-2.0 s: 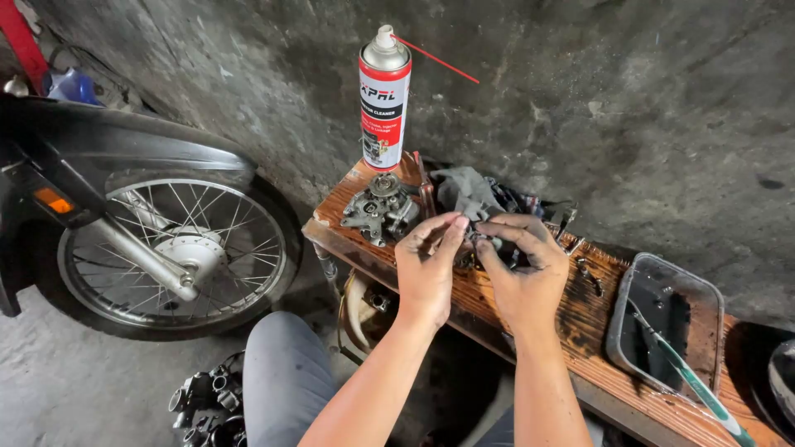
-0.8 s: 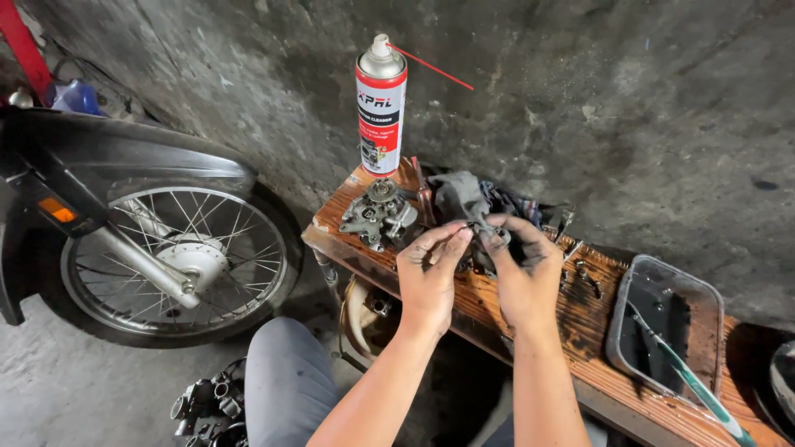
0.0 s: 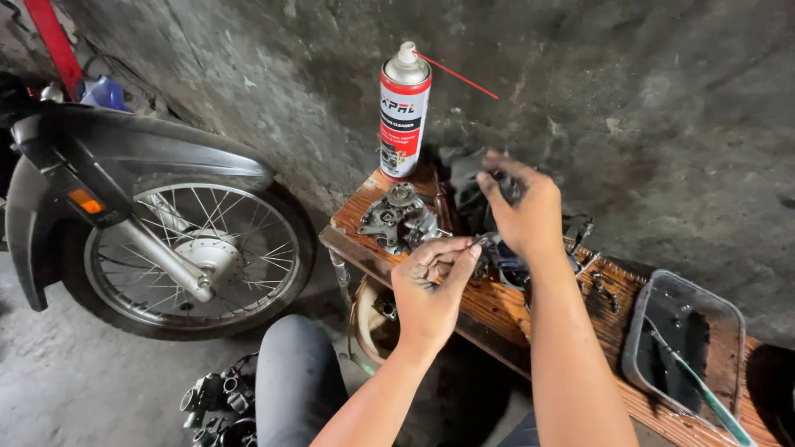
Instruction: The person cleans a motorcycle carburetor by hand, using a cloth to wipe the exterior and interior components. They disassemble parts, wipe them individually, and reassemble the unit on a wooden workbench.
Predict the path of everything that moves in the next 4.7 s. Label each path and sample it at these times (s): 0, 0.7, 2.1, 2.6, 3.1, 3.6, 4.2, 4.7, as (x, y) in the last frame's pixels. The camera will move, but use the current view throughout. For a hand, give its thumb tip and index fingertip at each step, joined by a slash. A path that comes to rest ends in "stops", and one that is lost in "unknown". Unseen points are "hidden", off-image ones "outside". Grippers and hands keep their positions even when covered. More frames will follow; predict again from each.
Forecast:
grey metal carburetor body: (399, 220) (399, 220) (420, 251) (438, 257) stops
grey cloth rag: (478, 178) (478, 201) stops
small round brass-centred carburetor part: (481, 241) (483, 248) (474, 252) (475, 264) (468, 266) (462, 273) (416, 251) (440, 272)
left hand: (481, 253)/(471, 243) (464, 249)/(478, 251) (435, 282)/(398, 241) (450, 296)/(405, 248) (459, 308)/(403, 231) (446, 298)/(432, 263) (406, 262)/(404, 260) (426, 285)/(426, 279)
right hand: (483, 174)/(485, 166) (492, 250)/(487, 261) (471, 255)/(469, 252) (481, 267)/(490, 257) (478, 274)/(485, 258) (473, 288)/(482, 262) (475, 280)/(478, 261) (452, 285)/(453, 265)

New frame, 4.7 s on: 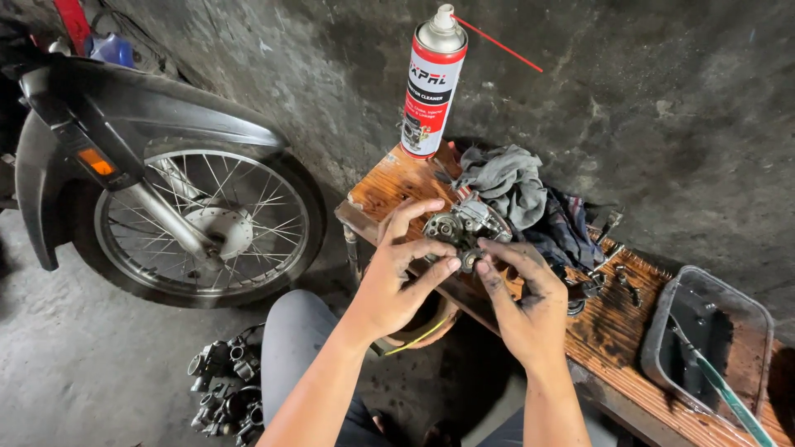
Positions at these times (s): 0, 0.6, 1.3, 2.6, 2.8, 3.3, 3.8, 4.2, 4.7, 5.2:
left hand: (455, 268)/(455, 262) (450, 272)/(449, 263) (449, 290)/(438, 218) (451, 281)/(429, 207) (453, 284)/(440, 217) (470, 282)/(441, 226) (462, 268)/(460, 222) (468, 251)/(461, 214) (467, 247)/(459, 218) (466, 242)/(460, 216)
right hand: (480, 270)/(482, 249) (485, 281)/(489, 271) (472, 277)/(475, 265) (492, 270)/(505, 252) (475, 283)/(506, 239) (474, 266)/(502, 238) (467, 268)/(500, 241) (473, 253)/(505, 224) (467, 255)/(504, 227) (466, 255)/(502, 226)

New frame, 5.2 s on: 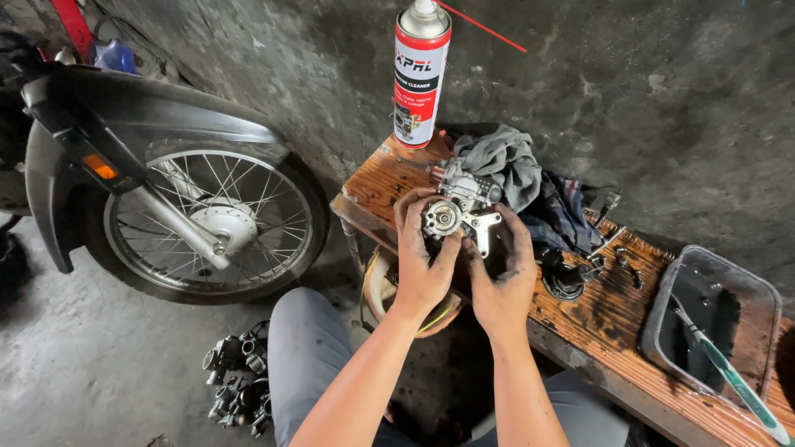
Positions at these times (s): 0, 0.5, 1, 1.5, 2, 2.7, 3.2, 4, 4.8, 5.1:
left hand: (456, 230)/(448, 204) (460, 231)/(448, 205) (459, 235)/(451, 204) (461, 239)/(451, 206) (456, 237)/(448, 205) (462, 249)/(448, 203) stops
right hand: (459, 243)/(494, 212) (458, 242)/(494, 212) (461, 241)/(496, 212) (463, 240)/(496, 215) (464, 246)/(496, 213) (463, 244)/(495, 211) (464, 238)/(494, 216) (471, 233)/(468, 229) (469, 230)/(466, 228) (480, 256)/(498, 235)

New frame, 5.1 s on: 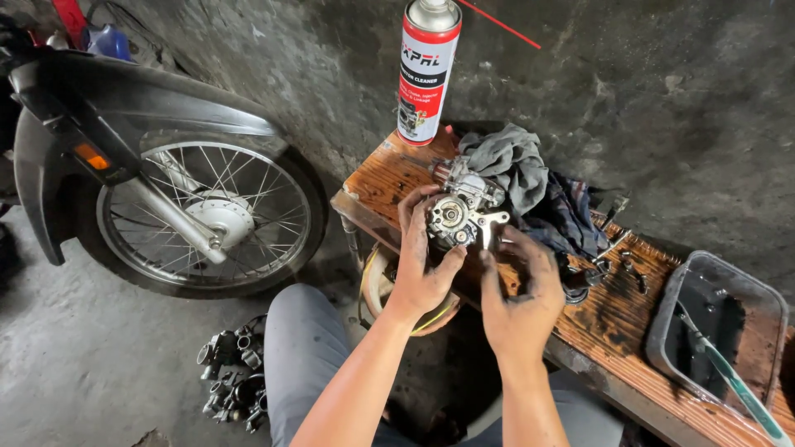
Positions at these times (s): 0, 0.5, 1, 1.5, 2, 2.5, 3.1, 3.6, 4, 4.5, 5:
left hand: (464, 247)/(451, 201) (465, 233)/(452, 210) (462, 233)/(449, 205) (461, 229)/(445, 204) (461, 241)/(447, 206) (465, 245)/(449, 205) (462, 245)/(449, 208) (459, 250)/(449, 211) (461, 250)/(449, 207) (463, 245)/(448, 208) (456, 250)/(447, 209)
right hand: (486, 256)/(504, 235) (468, 252)/(492, 237) (477, 239)/(493, 233) (468, 246)/(489, 232) (469, 244)/(489, 231) (469, 241)/(491, 233) (469, 241)/(492, 234) (473, 255)/(459, 235) (474, 256)/(463, 238) (477, 253)/(466, 238) (467, 245)/(471, 238)

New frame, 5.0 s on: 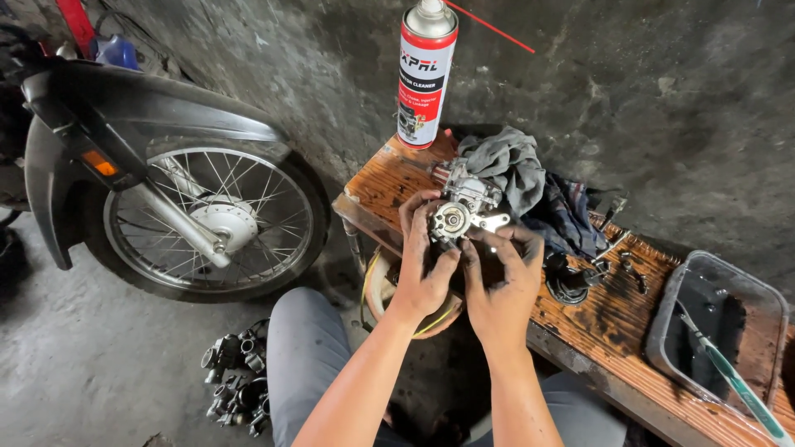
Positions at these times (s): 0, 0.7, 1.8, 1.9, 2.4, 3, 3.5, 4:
left hand: (457, 251)/(448, 211) (456, 254)/(450, 212) (456, 252)/(450, 211) (456, 252)/(450, 211) (454, 253)/(448, 209) (471, 241)/(448, 205) (463, 235)/(449, 207) (467, 230)/(449, 211)
right hand: (468, 246)/(472, 240) (464, 239)/(476, 244) (468, 245)/(469, 233) (470, 245)/(471, 233) (475, 246)/(474, 227) (486, 250)/(499, 236) (482, 263)/(475, 248) (483, 264)/(476, 256)

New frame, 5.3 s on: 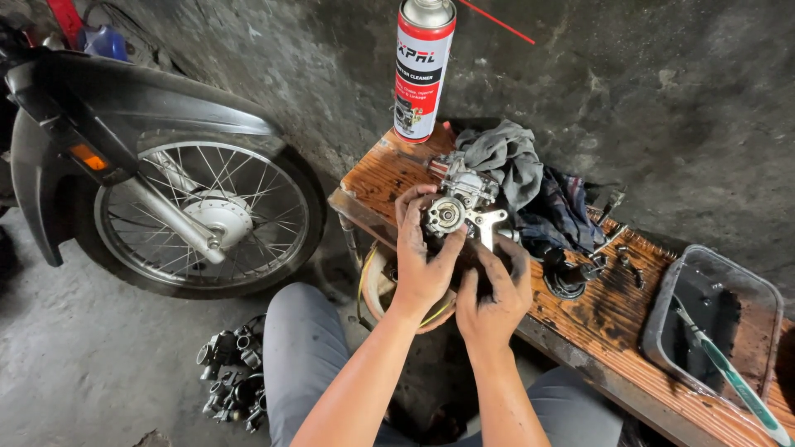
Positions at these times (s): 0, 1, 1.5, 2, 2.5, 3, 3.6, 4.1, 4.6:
left hand: (465, 227)/(447, 209) (462, 229)/(448, 207) (462, 228)/(448, 207) (463, 229)/(449, 208) (461, 240)/(448, 207) (453, 251)/(449, 205) (446, 236)/(447, 197) stops
right hand: (477, 262)/(472, 246) (474, 261)/(471, 240) (475, 261)/(474, 255) (475, 263)/(473, 250) (472, 258)/(467, 239) (469, 261)/(464, 241) (474, 261)/(469, 235) (476, 249)/(468, 235) (469, 242)/(473, 236)

